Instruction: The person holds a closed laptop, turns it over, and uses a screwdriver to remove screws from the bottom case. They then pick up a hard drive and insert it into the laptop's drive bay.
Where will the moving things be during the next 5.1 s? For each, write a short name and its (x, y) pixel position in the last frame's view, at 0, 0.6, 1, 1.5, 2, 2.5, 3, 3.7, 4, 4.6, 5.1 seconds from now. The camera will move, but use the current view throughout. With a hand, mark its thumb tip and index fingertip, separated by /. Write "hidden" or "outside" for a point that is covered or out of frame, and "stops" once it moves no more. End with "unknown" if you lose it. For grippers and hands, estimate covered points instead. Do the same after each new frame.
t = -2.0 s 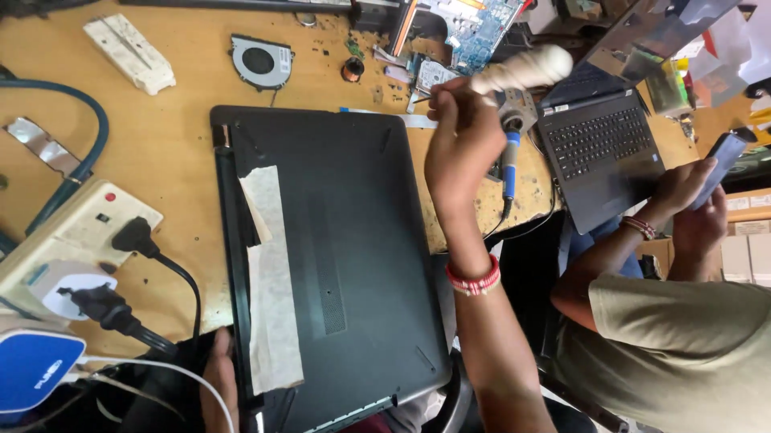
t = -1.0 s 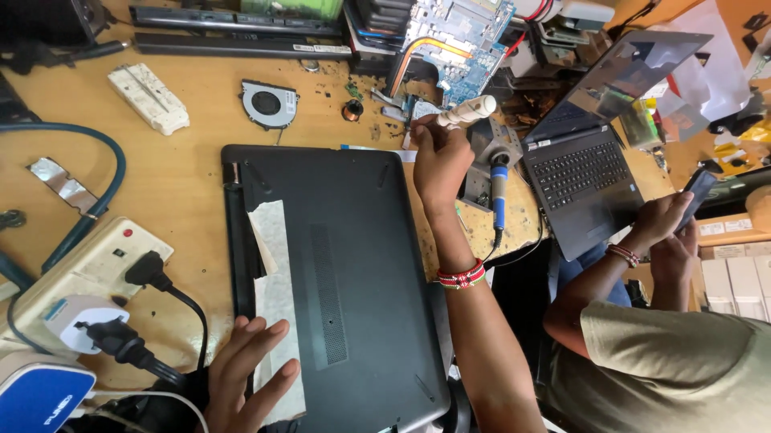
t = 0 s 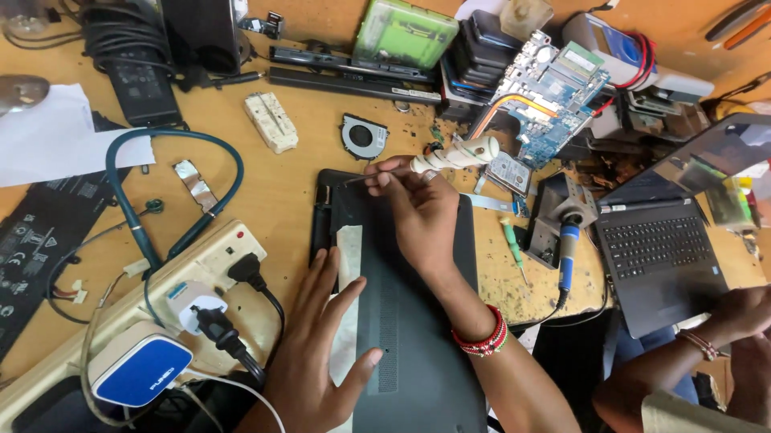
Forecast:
screwdriver with white wrapped handle: (436, 160) (428, 159) (426, 162) (429, 168) (424, 169) (423, 169) (404, 155) (381, 143) (394, 137) (381, 136) (420, 140)
left hand: (378, 352)/(364, 277) (381, 339)/(367, 280) (382, 342)/(370, 282) (359, 322)/(371, 281) (360, 307)/(375, 285) (357, 307)/(375, 282) (353, 317)/(372, 283) (378, 343)/(373, 289) (375, 340)/(373, 286) (375, 343)/(371, 290) (365, 330)/(373, 289)
right hand: (383, 175)/(379, 171) (377, 170)/(372, 165) (375, 171)/(370, 167) (378, 171)/(373, 168) (373, 173)/(369, 169) (372, 174)/(368, 174) (359, 168)/(353, 165) (337, 167)/(349, 174) (347, 166)/(341, 168) (344, 166)/(344, 175) (368, 162)/(377, 170)

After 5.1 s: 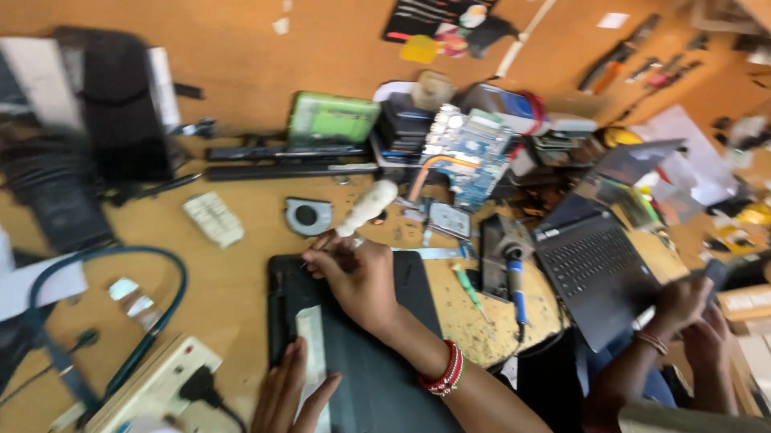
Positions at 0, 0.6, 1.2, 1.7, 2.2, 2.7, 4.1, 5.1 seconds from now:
screwdriver with white wrapped handle: (355, 220) (460, 206) (467, 255) (433, 371) (433, 385) (436, 382) (302, 389) (480, 235)
left hand: (336, 418)/(337, 371) (339, 417)/(343, 373) (355, 428)/(336, 374) (345, 426)/(326, 377) (332, 419)/(338, 409) (328, 420)/(340, 403) (330, 421)/(341, 405) (350, 423)/(354, 409)
right hand: (310, 250)/(320, 254) (436, 215)/(429, 220) (417, 262)/(406, 262) (380, 390)/(369, 388) (378, 405)/(366, 403) (382, 403)/(368, 399) (343, 406)/(340, 403) (464, 290)/(455, 281)

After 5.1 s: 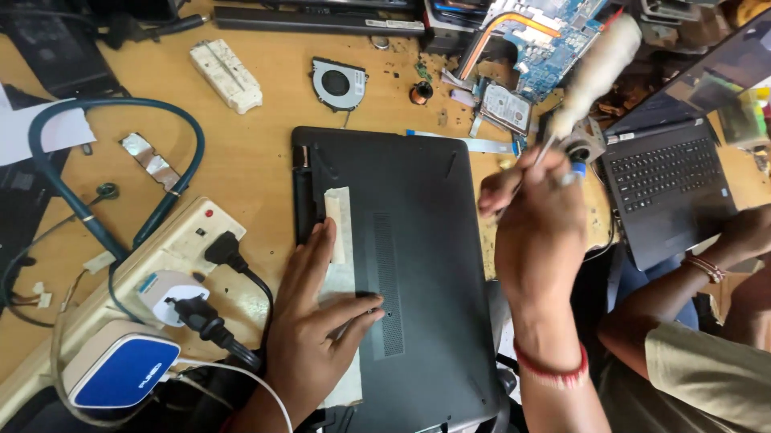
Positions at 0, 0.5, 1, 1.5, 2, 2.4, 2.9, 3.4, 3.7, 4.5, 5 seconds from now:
screwdriver with white wrapped handle: (571, 108) (472, 310) (461, 325) (477, 326) (480, 322) (485, 320) (482, 334) (496, 337) (580, 247) (657, 429) outside
left hand: (380, 307)/(385, 294) (380, 308)/(386, 300) (378, 309)/(385, 303) (374, 308)/(383, 305) (371, 308)/(387, 301) (370, 307)/(387, 301) (363, 307)/(387, 300) (373, 306)/(387, 302) (378, 304)/(386, 297) (383, 296)/(385, 289) (378, 293)/(384, 292)
right hand: (530, 181)/(523, 168) (413, 318)/(412, 313) (402, 323)/(397, 319) (408, 325)/(409, 323) (413, 320)/(414, 318) (416, 320)/(413, 317) (414, 330)/(407, 328) (422, 333)/(420, 328) (494, 237)/(494, 239) (571, 391)/(575, 387) (553, 424)/(542, 426)

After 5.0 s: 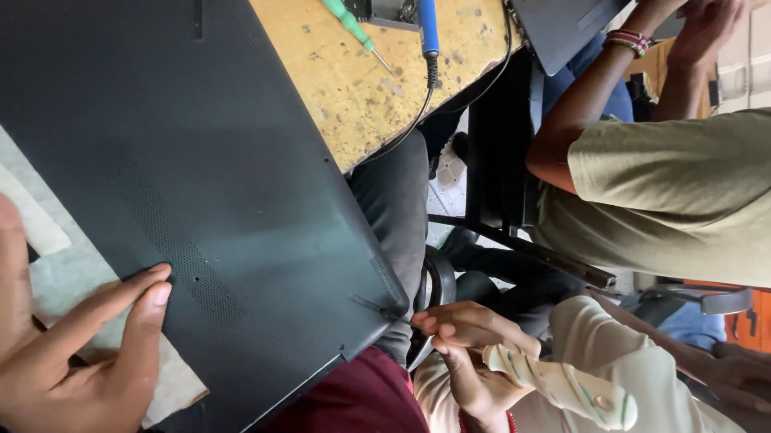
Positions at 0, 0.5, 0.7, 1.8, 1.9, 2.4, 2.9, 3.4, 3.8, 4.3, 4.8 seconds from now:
screwdriver with white wrapped handle: (528, 370) (492, 391) (486, 399) (503, 376) (507, 377) (505, 377) (483, 374) (494, 337) (497, 345) (498, 343) (480, 358)
left hand: (149, 272)/(153, 268) (150, 270)/(150, 265) (150, 274)/(149, 266) (151, 277)/(149, 268) (151, 275)/(151, 267) (149, 274)/(151, 271) (148, 274)/(150, 269) (147, 280)/(150, 271) (128, 284)/(144, 275) stops
right hand: (438, 338)/(436, 336) (426, 348)/(417, 344) (422, 357)/(413, 349) (426, 339)/(420, 338) (427, 339)/(421, 339) (427, 334)/(430, 341) (406, 335)/(405, 337) (411, 322)/(409, 320) (393, 321)/(419, 315) (390, 320)/(418, 317) (385, 321)/(404, 329)

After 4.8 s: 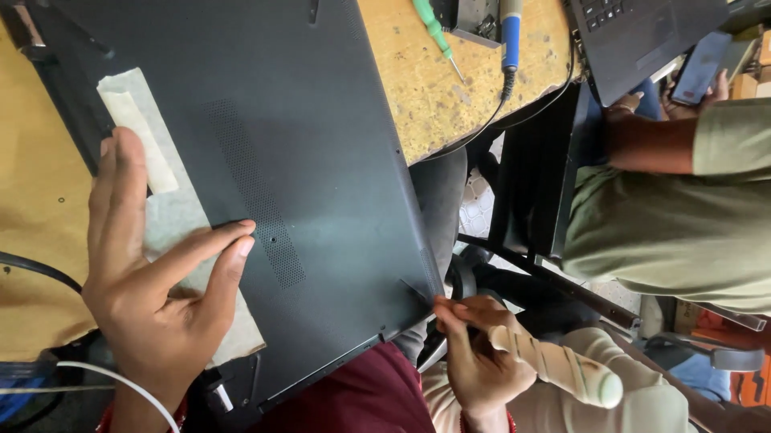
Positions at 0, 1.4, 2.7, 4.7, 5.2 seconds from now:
screwdriver with white wrapped handle: (528, 351) (540, 131) (404, 308) hidden hidden
left hand: (239, 225)/(247, 220) (202, 232)/(229, 194) (170, 294)/(224, 265) (475, 136)/(454, 146) (467, 129)/(470, 126)
right hand: (436, 305)/(455, 315) (448, 155)/(451, 151) (292, 307)/(304, 303) unknown

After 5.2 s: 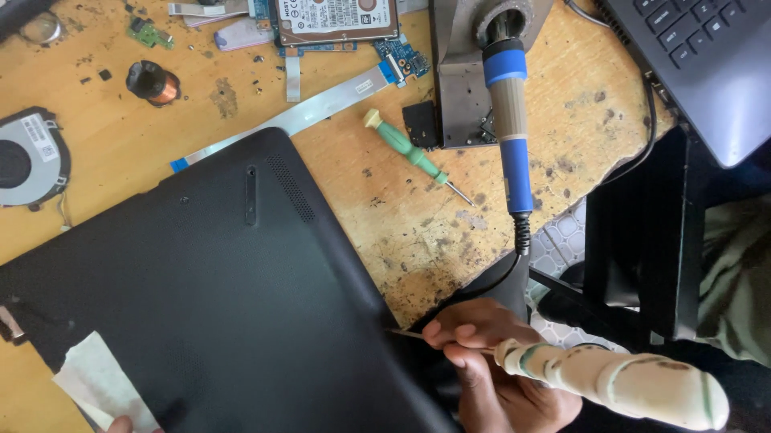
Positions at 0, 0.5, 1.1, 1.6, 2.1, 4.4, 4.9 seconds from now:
screwdriver with white wrapped handle: hidden (523, 342) (502, 340) (510, 372) (511, 381) (257, 260) (248, 264)
left hand: (444, 355)/(454, 335) outside/(164, 428) outside (228, 431)/(179, 416) outside unknown

